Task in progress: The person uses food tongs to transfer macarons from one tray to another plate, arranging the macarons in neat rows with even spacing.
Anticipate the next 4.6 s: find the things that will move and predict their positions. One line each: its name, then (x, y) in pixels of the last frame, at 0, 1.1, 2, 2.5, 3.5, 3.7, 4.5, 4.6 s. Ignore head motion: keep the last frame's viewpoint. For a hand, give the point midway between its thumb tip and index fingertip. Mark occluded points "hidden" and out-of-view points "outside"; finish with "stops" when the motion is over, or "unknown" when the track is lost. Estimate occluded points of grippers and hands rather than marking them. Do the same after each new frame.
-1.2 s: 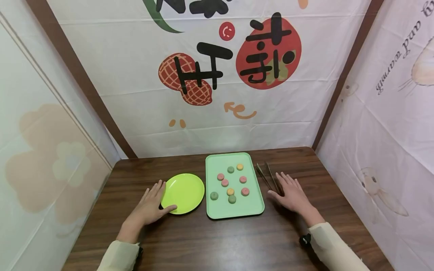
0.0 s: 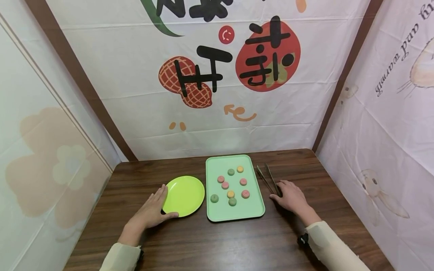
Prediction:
metal food tongs: (269, 181) (270, 180) (270, 177) (269, 176) (260, 173) (257, 173) stops
right hand: (265, 189) (269, 190) (270, 185) (269, 182) (259, 178) (256, 179) (253, 179) (253, 179)

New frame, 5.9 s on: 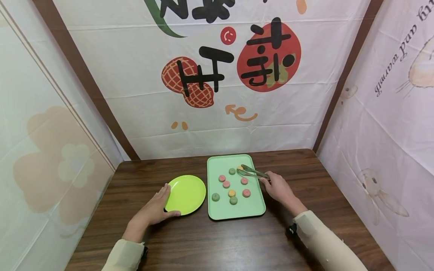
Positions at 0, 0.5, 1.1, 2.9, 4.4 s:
metal food tongs: (254, 172) (249, 173) (244, 173) (223, 180) (207, 184)
yellow macaron: (240, 168) (235, 168) (230, 170) (207, 179) (191, 183)
right hand: (253, 179) (249, 178) (244, 178) (225, 186) (209, 188)

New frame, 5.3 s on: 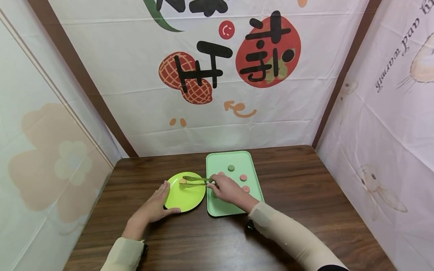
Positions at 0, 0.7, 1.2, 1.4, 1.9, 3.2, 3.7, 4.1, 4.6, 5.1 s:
metal food tongs: (197, 181) (193, 182) (192, 182) (191, 182) (191, 183) (200, 179) (212, 174) (219, 173) (228, 171) (236, 169)
right hand: (200, 185) (194, 184) (192, 185) (191, 185) (191, 186) (201, 183) (213, 179) (220, 179) (228, 175) (235, 174)

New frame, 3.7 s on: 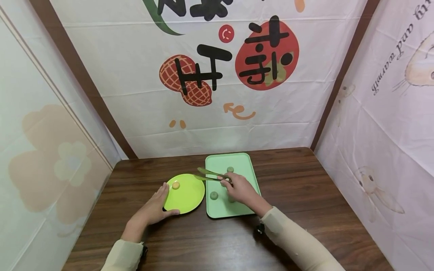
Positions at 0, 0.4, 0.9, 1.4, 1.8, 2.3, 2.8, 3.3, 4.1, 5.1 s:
metal food tongs: (212, 175) (218, 175) (227, 173) (235, 171) (241, 171) (245, 172) stops
right hand: (212, 180) (219, 180) (227, 177) (235, 176) (240, 176) stops

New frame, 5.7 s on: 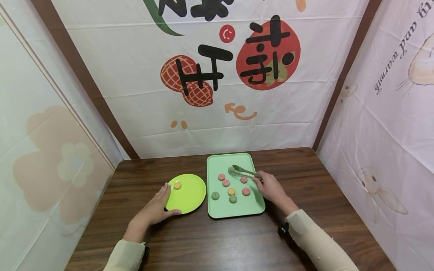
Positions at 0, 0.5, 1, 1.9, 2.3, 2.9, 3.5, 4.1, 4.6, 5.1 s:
metal food tongs: (245, 172) (245, 173) (243, 172) (237, 173) (233, 176) (226, 178) (220, 180) (213, 181) (207, 182) (204, 183)
green macaron: (231, 169) (231, 170) (229, 170) (223, 171) (219, 173) (212, 176) (205, 178) (198, 180) (192, 182) (189, 183)
right hand: (244, 177) (244, 178) (242, 178) (238, 179) (234, 181) (228, 183) (221, 184) (214, 185) (209, 187) (205, 186)

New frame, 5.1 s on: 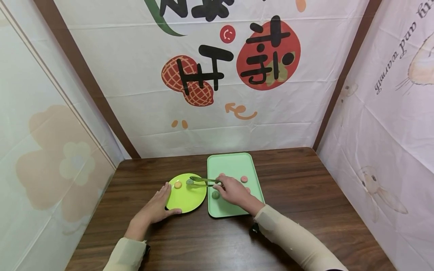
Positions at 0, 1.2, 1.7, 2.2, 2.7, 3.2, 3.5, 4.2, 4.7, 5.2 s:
metal food tongs: (205, 182) (201, 183) (201, 183) (201, 183) (205, 182) (214, 178) (220, 177) (229, 176) (231, 176) (234, 175)
right hand: (206, 186) (201, 186) (200, 186) (200, 186) (206, 185) (213, 180) (221, 181) (228, 180) (231, 181) (232, 181)

